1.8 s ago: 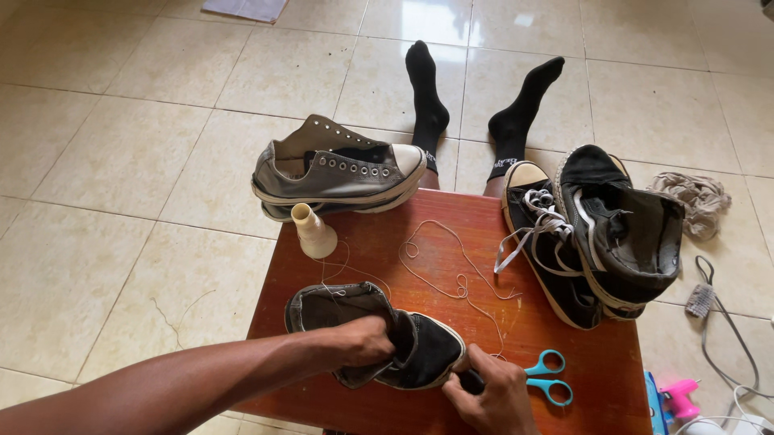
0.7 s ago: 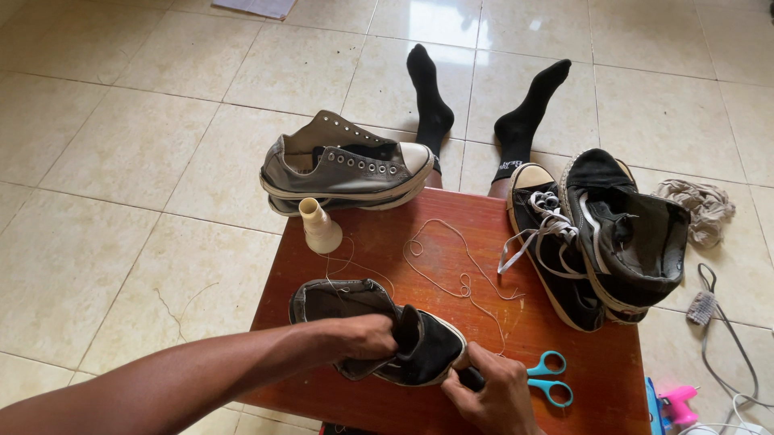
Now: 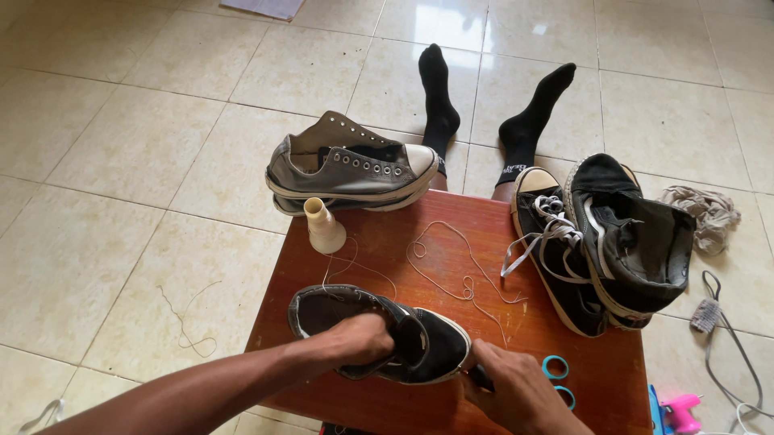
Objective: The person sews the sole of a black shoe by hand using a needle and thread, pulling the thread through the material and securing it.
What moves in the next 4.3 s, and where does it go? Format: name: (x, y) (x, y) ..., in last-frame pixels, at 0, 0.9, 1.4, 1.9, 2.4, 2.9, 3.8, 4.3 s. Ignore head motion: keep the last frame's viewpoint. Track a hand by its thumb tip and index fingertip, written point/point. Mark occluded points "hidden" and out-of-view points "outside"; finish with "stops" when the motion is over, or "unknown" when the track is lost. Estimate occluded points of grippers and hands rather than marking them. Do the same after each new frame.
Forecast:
black sneaker without laces: (381, 336) (385, 325) stops
black-handled sewing awl: (480, 377) (495, 363) (494, 360) (502, 358) (518, 362) (513, 362) (547, 365) (547, 353)
left hand: (382, 346)/(373, 358) (388, 333)/(380, 346) (390, 332)/(383, 345) (390, 331)/(386, 343) (383, 328)/(370, 334) (386, 326)/(368, 332) (381, 325)/(371, 327) (382, 322)/(370, 325)
right hand: (469, 379)/(475, 372) (473, 349)/(505, 362) (472, 345)/(505, 362) (472, 349)/(516, 366) (478, 362)/(524, 369) (474, 357)/(477, 348) (527, 355)/(515, 354) (515, 354)/(519, 348)

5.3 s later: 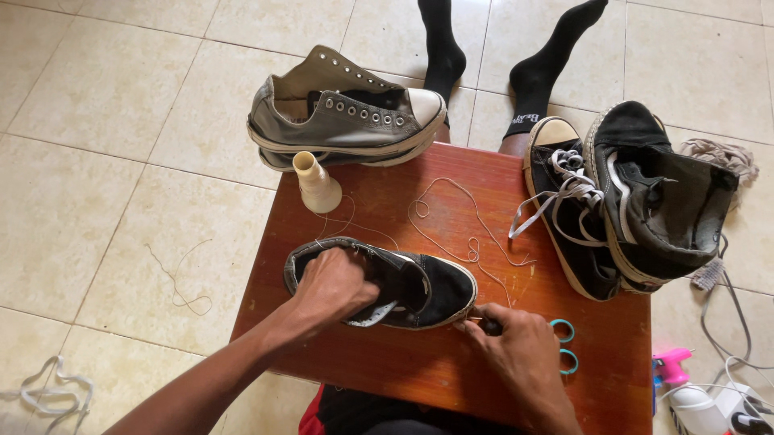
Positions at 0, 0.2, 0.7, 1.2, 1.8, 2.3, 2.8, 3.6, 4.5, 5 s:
black-handled sewing awl: (490, 325) (487, 332) (505, 340) (590, 321) (640, 293) (548, 331) (583, 335) (593, 313) (597, 324) (640, 330)
cream sewing thread: (474, 251) (473, 252) (474, 253) (489, 297) (536, 277) (493, 276) (501, 248) (517, 284) (509, 297) (507, 236)
left hand: (358, 289)/(342, 289) (360, 289)/(353, 286) (357, 289)/(352, 287) (454, 282)/(445, 260) (544, 320)/(531, 317) (532, 247)/(531, 248) (470, 173)/(460, 184) (513, 283)/(511, 282) (521, 290)/(538, 252) (468, 210)/(459, 210)
right hand: (459, 325)/(471, 314) (450, 332)/(466, 330) (467, 335)/(473, 339) (540, 316)/(546, 328) (584, 278)/(573, 273) (505, 321)/(502, 329) (540, 337)/(529, 323) (546, 302)/(571, 308) (548, 310)/(568, 314) (590, 311)/(615, 314)

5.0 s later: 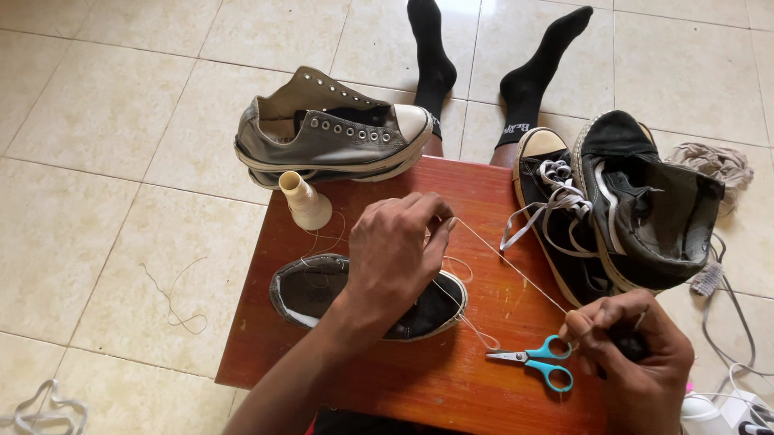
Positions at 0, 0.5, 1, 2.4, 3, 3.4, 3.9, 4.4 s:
black-handled sewing awl: (630, 344) (548, 318) (494, 318) (504, 336) (514, 340) stops
cream sewing thread: (493, 250) (453, 259) (443, 261) (449, 262) stops
left hand: (453, 225)/(444, 225) (444, 231)/(441, 188) (373, 298)/(361, 296) (367, 311)/(363, 312) (357, 299)/(353, 308) (308, 259)/(307, 265) (369, 307)/(347, 305) (355, 321)/(339, 308)
right hand: (580, 325)/(605, 329) (514, 296)/(516, 288) (456, 314)/(468, 322) (477, 330)/(470, 318) (486, 334)/(495, 343) (489, 333)/(496, 341) (491, 330)/(497, 339) (485, 336)/(491, 345)

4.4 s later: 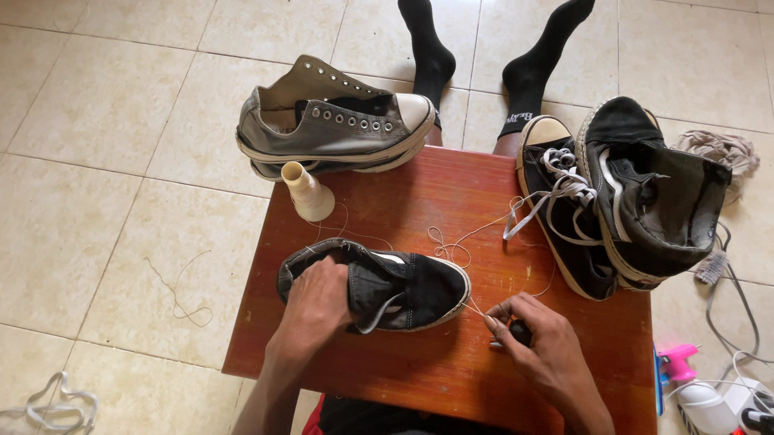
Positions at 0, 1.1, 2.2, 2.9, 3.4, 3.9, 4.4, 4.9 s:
black-handled sewing awl: (519, 331) (496, 321) (531, 332) (507, 349) (497, 338) (481, 324) (472, 314) (492, 327)
left hand: (359, 309)/(343, 296) (417, 285)/(351, 294) (428, 296)/(408, 299) (432, 294)/(423, 291) (431, 294)/(420, 294) (434, 294)/(423, 286) (433, 294)/(422, 288) (402, 283)/(385, 293)
right hand: (488, 322)/(494, 331) (454, 310)/(461, 304) (528, 310)/(506, 299) (482, 338)/(479, 324) (479, 329)/(488, 335) (467, 323)/(482, 321) (457, 320)/(465, 300) (473, 324)/(477, 319)

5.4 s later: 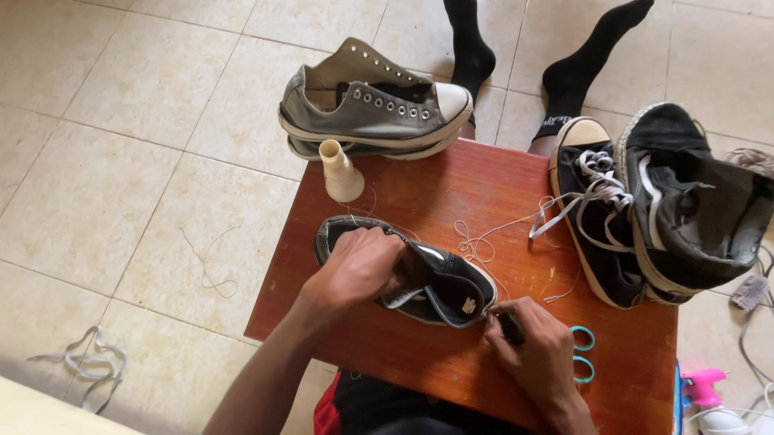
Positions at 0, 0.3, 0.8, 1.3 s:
left hand: (393, 282)/(400, 274) (392, 272)/(389, 278) (371, 270)/(368, 269) (409, 301)/(408, 302)

